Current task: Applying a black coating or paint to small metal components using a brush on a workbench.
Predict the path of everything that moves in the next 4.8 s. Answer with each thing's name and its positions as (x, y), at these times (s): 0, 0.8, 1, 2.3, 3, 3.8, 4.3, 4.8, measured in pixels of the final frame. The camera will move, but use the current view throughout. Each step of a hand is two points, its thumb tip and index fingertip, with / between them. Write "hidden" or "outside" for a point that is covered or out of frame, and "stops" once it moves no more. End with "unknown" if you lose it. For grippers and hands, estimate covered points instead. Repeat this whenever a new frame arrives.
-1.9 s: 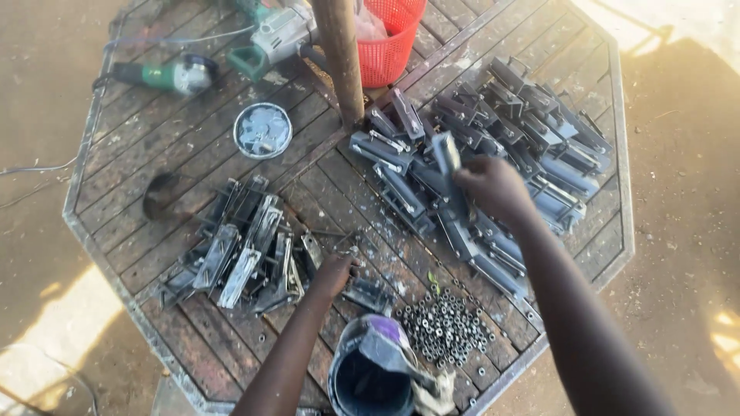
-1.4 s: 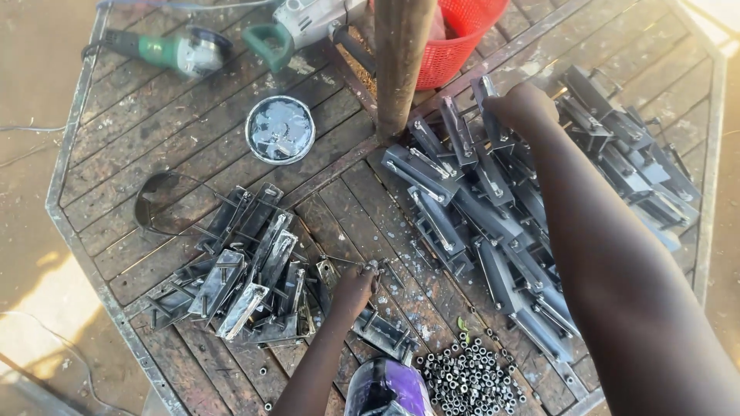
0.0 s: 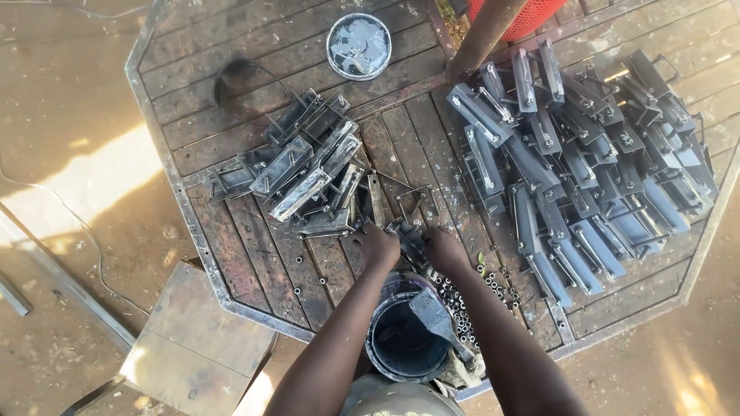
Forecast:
metal angle bracket with two holes: (410, 244) (397, 235) (372, 252) (289, 284) (279, 270) (305, 256) (322, 249) (323, 234)
left hand: (389, 229)/(371, 227) (382, 210)/(419, 210) (344, 224)/(388, 225) (287, 282)/(302, 277) (277, 270)/(294, 261) (304, 253)/(314, 241) (320, 252)/(323, 243) (319, 237)/(324, 237)
right hand: (425, 245)/(423, 239) (408, 234)/(407, 223) (385, 248)/(386, 240) (309, 301)/(306, 285) (289, 278)/(314, 259) (323, 249)/(332, 254) (344, 241)/(353, 236) (352, 239)/(350, 233)

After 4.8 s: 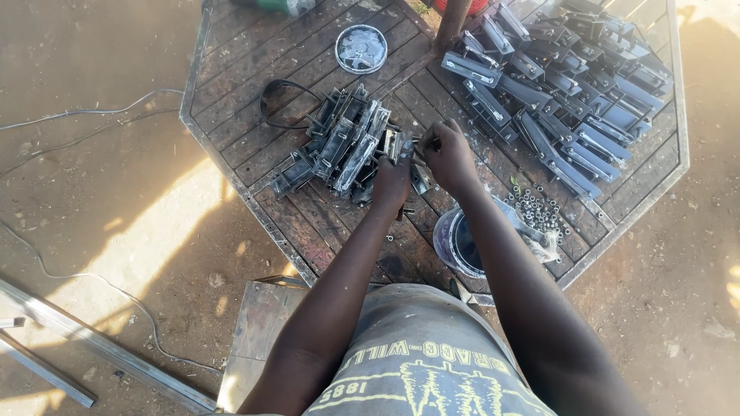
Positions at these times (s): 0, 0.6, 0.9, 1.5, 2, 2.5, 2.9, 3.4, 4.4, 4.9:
metal angle bracket with two holes: (404, 154) (394, 152) (394, 153) (397, 171) (395, 169) (377, 176) (397, 173) (368, 182) (390, 203) (442, 198)
dark metal angle bracket: (419, 179) (419, 179) (419, 179) (410, 189) (417, 180) (408, 161) stops
left hand: (404, 151)/(400, 165) (414, 138)/(405, 159) (403, 149)/(397, 160) (404, 162)/(398, 165) (383, 149)/(386, 156) (374, 175)/(376, 173) (400, 174)/(399, 174) (366, 188)/(368, 185) (387, 188)/(382, 186) (441, 179)/(443, 187)
right hand: (427, 148)/(425, 143) (405, 160)/(412, 161) (401, 160)/(414, 159) (412, 176)/(408, 176) (412, 169)/(409, 167) (395, 179)/(405, 186) (401, 189)/(413, 186) (385, 197)/(389, 192) (499, 166)/(499, 165) (461, 159)/(457, 156)

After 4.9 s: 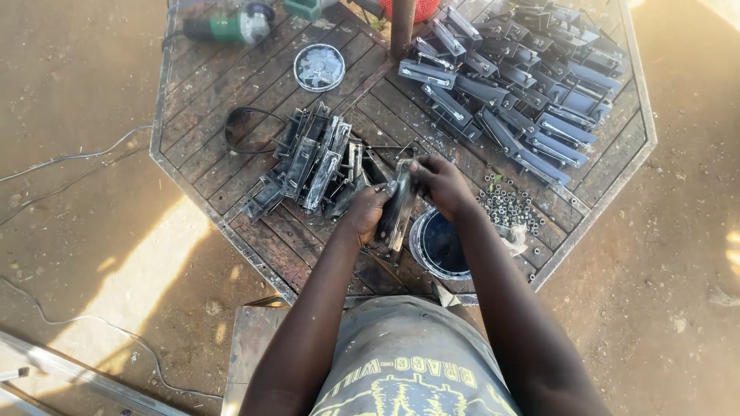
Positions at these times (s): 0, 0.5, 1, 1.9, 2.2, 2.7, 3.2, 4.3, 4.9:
metal angle bracket with two holes: (399, 206) (411, 189) (411, 194) (464, 180) (455, 181) (415, 195) (395, 195) (369, 192) (365, 195)
paintbrush with rag-wrapped handle: (498, 231) (498, 231) (498, 231) (498, 231) (498, 231) (487, 217) (495, 231) (452, 235) (450, 235)
left hand: (395, 187)/(399, 195) (393, 206)/(391, 208) (390, 205)/(392, 207) (435, 191)/(441, 210) (444, 196)/(451, 213) (397, 212)/(409, 221) (373, 209)/(375, 210) (354, 200)/(355, 205) (353, 206)/(352, 206)
right hand: (411, 166)/(409, 163) (445, 157)/(444, 163) (443, 157)/(442, 163) (483, 140)/(484, 149) (474, 142)/(475, 151) (501, 231)/(498, 217) (500, 225)/(498, 226) (445, 231)/(449, 221) (441, 233)/(446, 225)

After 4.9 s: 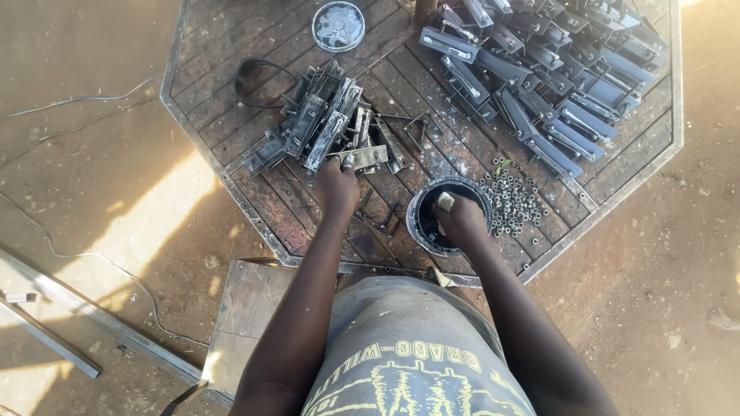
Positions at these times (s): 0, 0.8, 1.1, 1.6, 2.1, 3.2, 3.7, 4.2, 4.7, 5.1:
metal angle bracket with two holes: (362, 157) (389, 170) (389, 177) (391, 181) (383, 183) (372, 196) (400, 187) (417, 182) (420, 194) (434, 185)
paintbrush with rag-wrapped handle: (444, 210) (474, 216) (475, 216) (474, 212) (479, 209) (478, 206) (480, 183) (446, 167) (501, 169) (495, 166)
left hand: (348, 167)/(348, 167) (360, 176)/(355, 173) (368, 187)/(374, 189) (372, 191)/(378, 195) (354, 199)/(355, 198) (346, 214)/(348, 210) (366, 198)/(371, 195) (384, 193)/(394, 197) (388, 208)/(393, 203) (395, 199)/(405, 199)
right hand: (435, 206)/(441, 199) (474, 224)/(474, 222) (480, 217)/(481, 222) (494, 217)/(490, 213) (499, 202)/(498, 206) (497, 202)/(496, 205) (511, 176)/(503, 183) (476, 162)/(475, 161) (528, 162)/(527, 164) (526, 160)/(526, 160)

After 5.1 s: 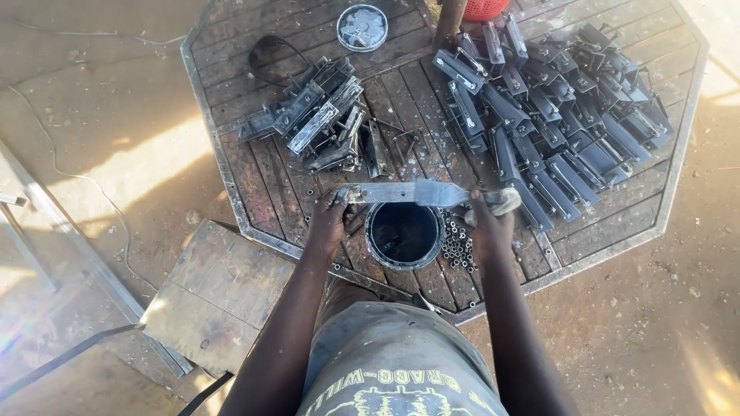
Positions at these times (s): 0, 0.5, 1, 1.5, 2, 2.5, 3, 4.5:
metal angle bracket with two holes: (387, 193) (401, 180) (411, 183) (407, 180) (400, 177) (410, 190) (423, 209) (421, 194)
paintbrush with rag-wrapped handle: (465, 196) (439, 182) (446, 182) (440, 178) (490, 181) (513, 183) (443, 162) (484, 162)
left hand: (346, 194)/(357, 199) (371, 180)/(381, 189) (377, 180)/(389, 192) (375, 177)/(389, 187) (366, 178)/(374, 189) (375, 185)/(383, 186) (402, 207)/(403, 202) (386, 194)/(389, 202)
right hand: (476, 193)/(480, 193) (451, 176)/(455, 177) (456, 176)/(459, 174) (447, 171)/(452, 171) (504, 177)/(506, 177) (509, 177)/(511, 179) (443, 155)/(446, 161) (503, 148)/(501, 153)

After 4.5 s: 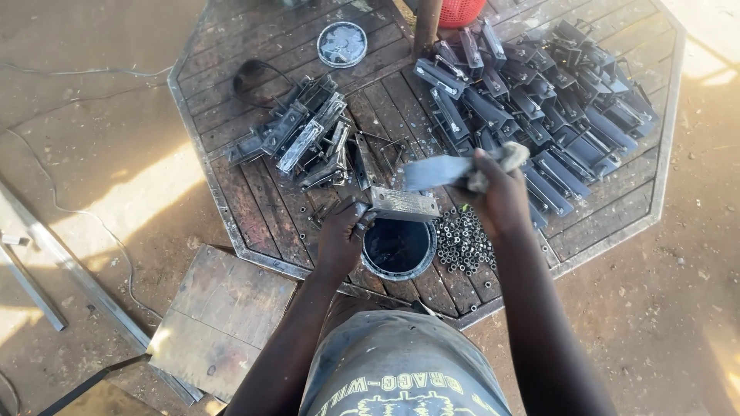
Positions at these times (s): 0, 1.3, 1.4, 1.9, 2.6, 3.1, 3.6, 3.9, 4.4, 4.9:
metal angle bracket with two holes: (404, 205) (402, 196) (395, 195) (412, 209) (391, 200) (394, 200) (344, 201) (334, 209) (342, 206) (377, 206)
paintbrush with rag-wrapped handle: (462, 168) (449, 175) (471, 180) (444, 186) (547, 154) (534, 161) (457, 196) (396, 226) (431, 216) (412, 197)
left hand: (369, 207)/(374, 215) (366, 202)/(374, 202) (360, 206)/(367, 205) (379, 217)/(381, 217) (339, 220)/(356, 221) (342, 218)/(359, 222) (315, 218)/(323, 220) (306, 228)/(315, 232) (306, 227)/(317, 226) (340, 223)/(352, 219)
right hand: (478, 153)/(479, 158) (462, 160)/(466, 162) (482, 169)/(485, 173) (436, 180)/(447, 185) (567, 146)/(560, 149) (553, 151)/(540, 156) (451, 195)/(457, 195) (394, 224)/(398, 224) (430, 217)/(438, 218) (423, 192)/(418, 186)

